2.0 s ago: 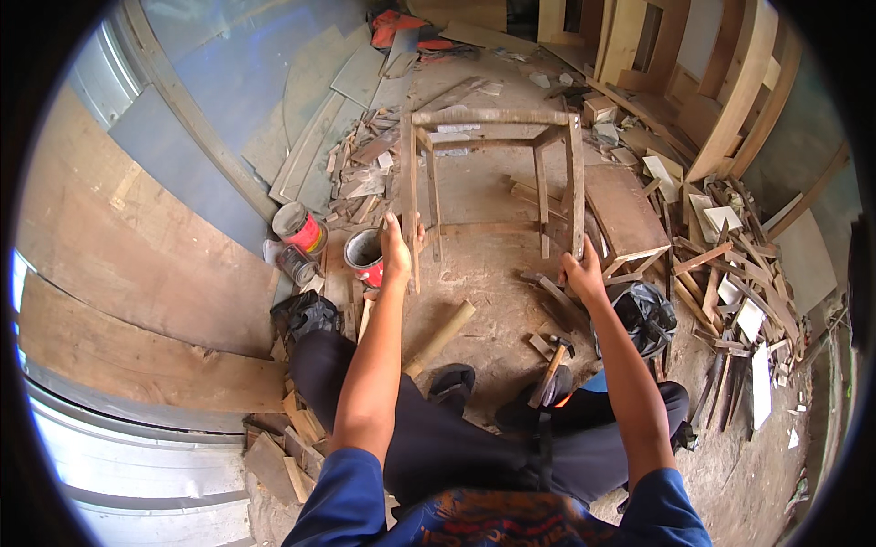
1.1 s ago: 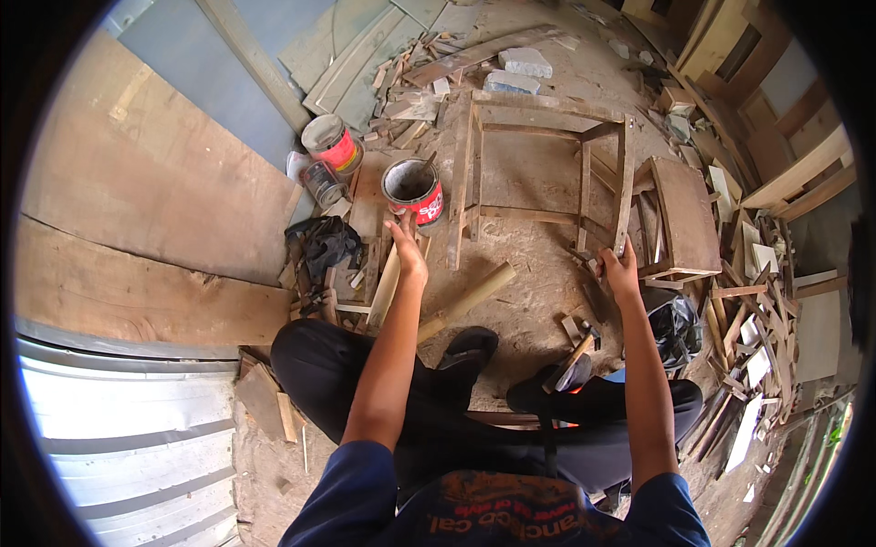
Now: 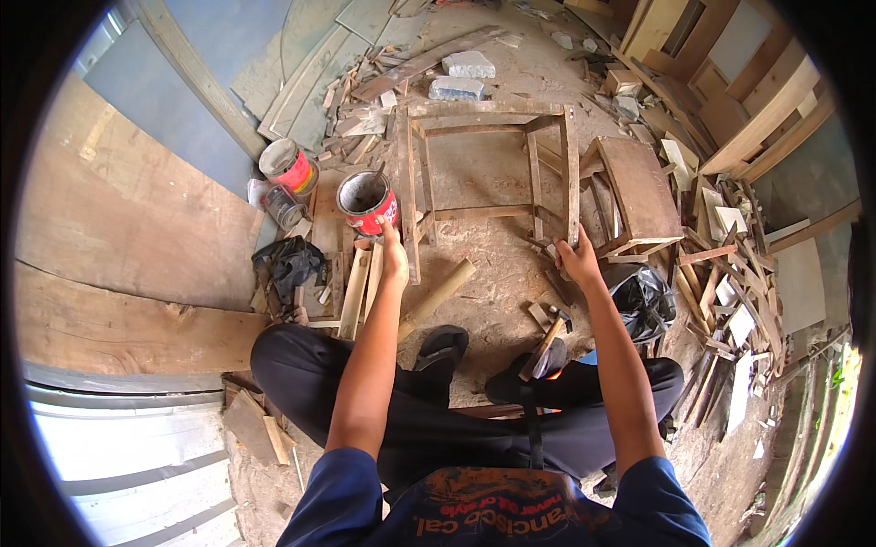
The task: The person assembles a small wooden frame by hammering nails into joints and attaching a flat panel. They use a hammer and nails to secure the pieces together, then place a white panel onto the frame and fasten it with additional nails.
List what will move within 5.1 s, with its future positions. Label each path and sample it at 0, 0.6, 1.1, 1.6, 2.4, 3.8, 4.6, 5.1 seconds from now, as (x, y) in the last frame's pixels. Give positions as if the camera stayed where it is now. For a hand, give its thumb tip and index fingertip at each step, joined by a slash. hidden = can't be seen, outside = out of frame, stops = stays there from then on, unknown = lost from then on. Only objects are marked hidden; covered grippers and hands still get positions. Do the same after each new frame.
open wooden stool frame: (489, 171) (490, 175) (491, 176) (501, 175) (479, 181) (492, 148) (477, 164) (481, 170)
left hand: (371, 218)/(406, 212) (369, 219)/(410, 215) (394, 213)/(418, 227) (387, 214)/(402, 222) (376, 209)/(381, 218) (398, 193)/(395, 197) (403, 225)/(389, 240) (407, 239)/(397, 249)
right hand: (557, 239)/(559, 225) (556, 244)/(558, 232) (554, 259)/(572, 233) (600, 309)/(598, 316) (637, 340)/(645, 345) (626, 307)/(625, 308) (550, 333)/(559, 335) (571, 295)/(579, 289)

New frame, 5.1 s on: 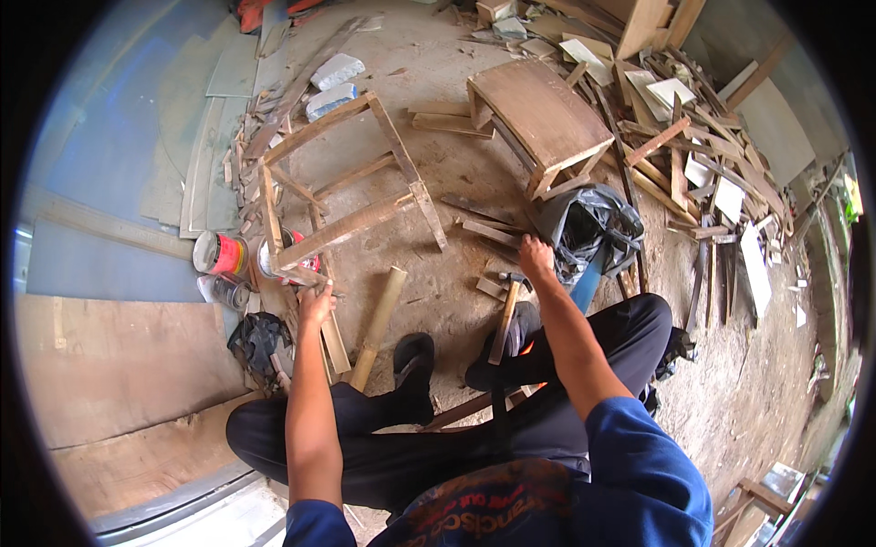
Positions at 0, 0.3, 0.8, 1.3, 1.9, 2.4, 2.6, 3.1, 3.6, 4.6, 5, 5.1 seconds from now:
open wooden stool frame: (349, 185) (336, 186) (325, 162) stops
short flat wooden slat: (495, 235) (529, 199) (604, 251) (607, 294) (671, 308) (666, 329) stops
long weathered wooden slat: (626, 283) (626, 283) (626, 283) (626, 283) (626, 283) (626, 283) (654, 283) (641, 259) (649, 278) stops
left hand: (330, 275)/(330, 286) (356, 290)/(354, 298) (465, 297)/(454, 292) (511, 328)/(495, 316) (533, 249)/(524, 234) (586, 269)/(579, 240) (609, 263)/(600, 232) (598, 284)/(589, 249) (597, 283)/(588, 244) (582, 154)/(593, 124) stops
right hand: (522, 247)/(528, 238) (535, 205)/(534, 207) (616, 248)/(604, 249) (607, 282)/(607, 288) (676, 343)/(691, 343) (635, 345)/(640, 342) (673, 333)/(685, 329) (677, 314)/(680, 315) (717, 273)/(718, 274) (666, 243)/(674, 245) (669, 210)/(669, 215) (670, 204)/(671, 209)

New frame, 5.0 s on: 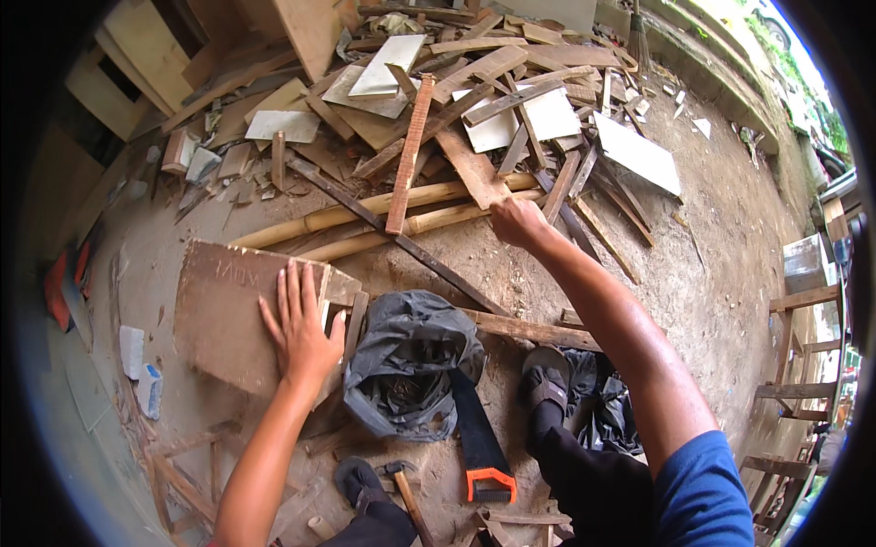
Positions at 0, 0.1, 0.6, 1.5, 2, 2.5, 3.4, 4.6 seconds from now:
dark brown wooden batten: (561, 187) (561, 187) (561, 187) (561, 187) (561, 187) (564, 186) (535, 153) (541, 268)
thin brown wooden stick: (526, 123) (526, 123) (522, 115) (517, 176) (516, 205) stops
right hand: (495, 218)/(501, 221) (491, 208)/(496, 210) (529, 170)/(545, 150) (491, 232)/(489, 236) (541, 200)/(542, 203) (551, 209)/(541, 222) (552, 229)/(535, 237) (543, 389)/(551, 379)

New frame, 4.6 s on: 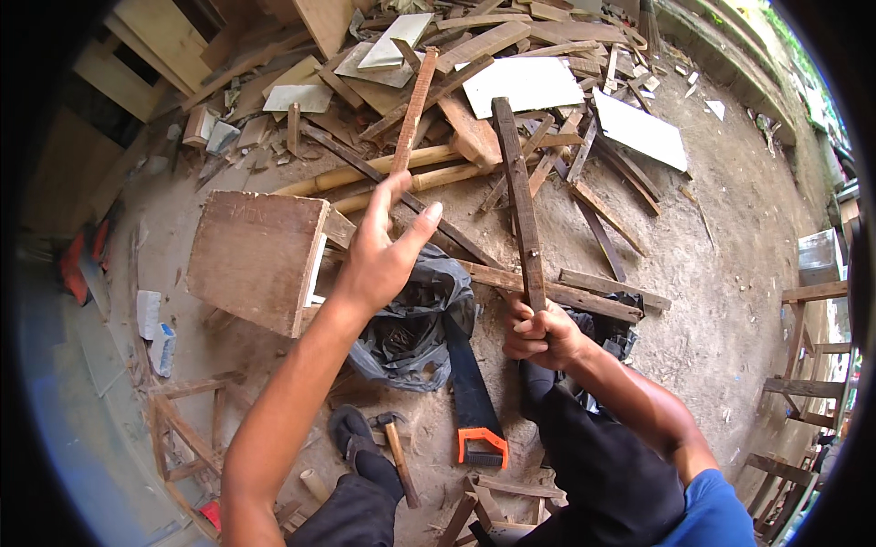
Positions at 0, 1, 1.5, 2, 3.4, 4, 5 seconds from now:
claw hammer with wooden handle: (400, 459) (400, 459) (408, 450) (400, 398) outside outside (421, 511)
dark brown wooden batten: (520, 205) (289, 388) (262, 403) (221, 466) (241, 312) (157, 479) (186, 507)
left hand: (436, 222)/(414, 187) (320, 397)/(325, 395) (293, 390)/(330, 388) (264, 410)/(285, 400) (244, 278)/(255, 284) (178, 469)/(182, 469) (178, 486)/(186, 484)
right hand: (523, 327)/(534, 319) (442, 432)/(460, 417) (400, 456)/(417, 459) (429, 415)/(442, 403) (531, 544)/(509, 532) outside (447, 491)/(453, 482)

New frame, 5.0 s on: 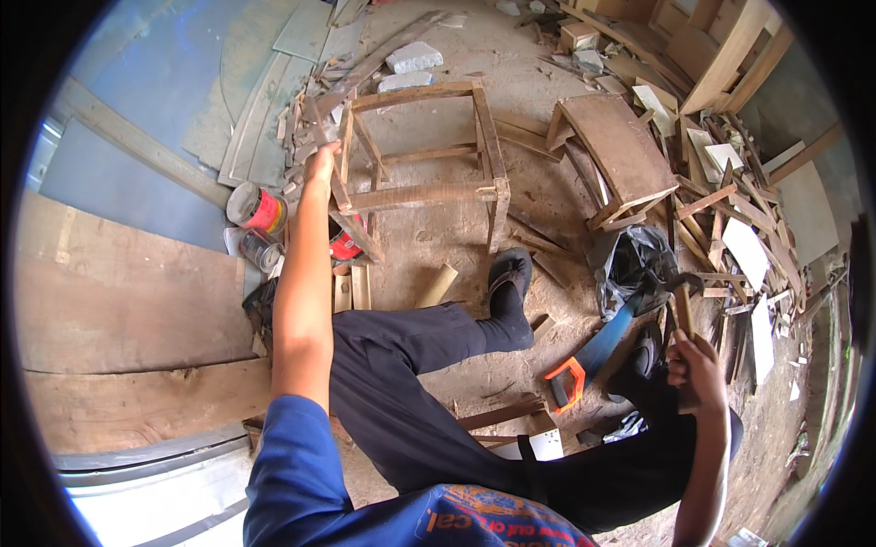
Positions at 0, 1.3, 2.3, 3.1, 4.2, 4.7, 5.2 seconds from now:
dark brown wooden batten: (328, 157) (436, 260) (435, 245) stops
left hand: (341, 143)/(340, 151) (452, 254)/(451, 253) (441, 235)/(439, 239) (449, 232)/(446, 235) (448, 233)/(439, 244) stops
right hand: (678, 339)/(675, 340) (505, 280)/(507, 266) (506, 253)/(508, 243) (510, 251)/(514, 241) (503, 251)/(510, 241) stops

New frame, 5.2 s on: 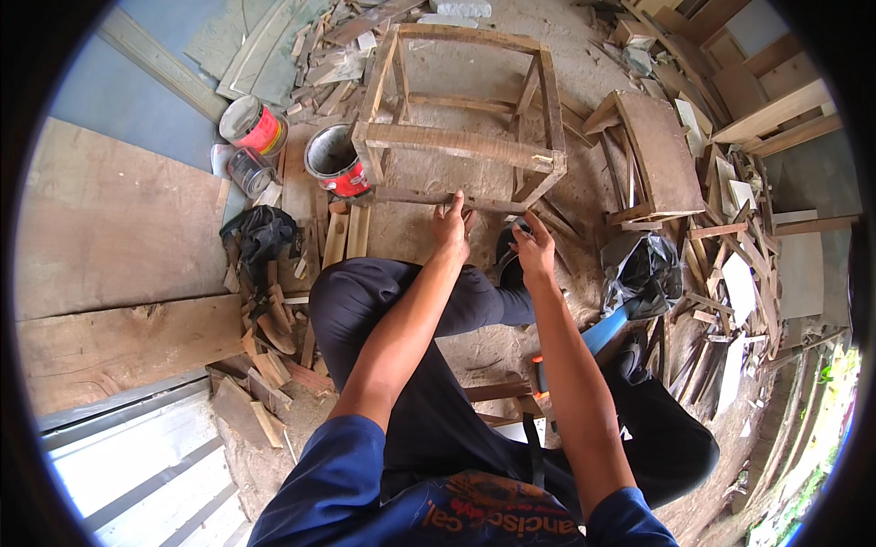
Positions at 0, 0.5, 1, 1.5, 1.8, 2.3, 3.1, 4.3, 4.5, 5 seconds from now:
left hand: (460, 193)/(447, 196) (458, 191)/(443, 198) (457, 191)/(446, 197) (477, 200)/(469, 200) (472, 198)/(464, 197) (469, 195)/(463, 196) (469, 195)/(464, 196) (466, 196)/(460, 199) (467, 196)/(457, 199) (469, 195)/(453, 200)

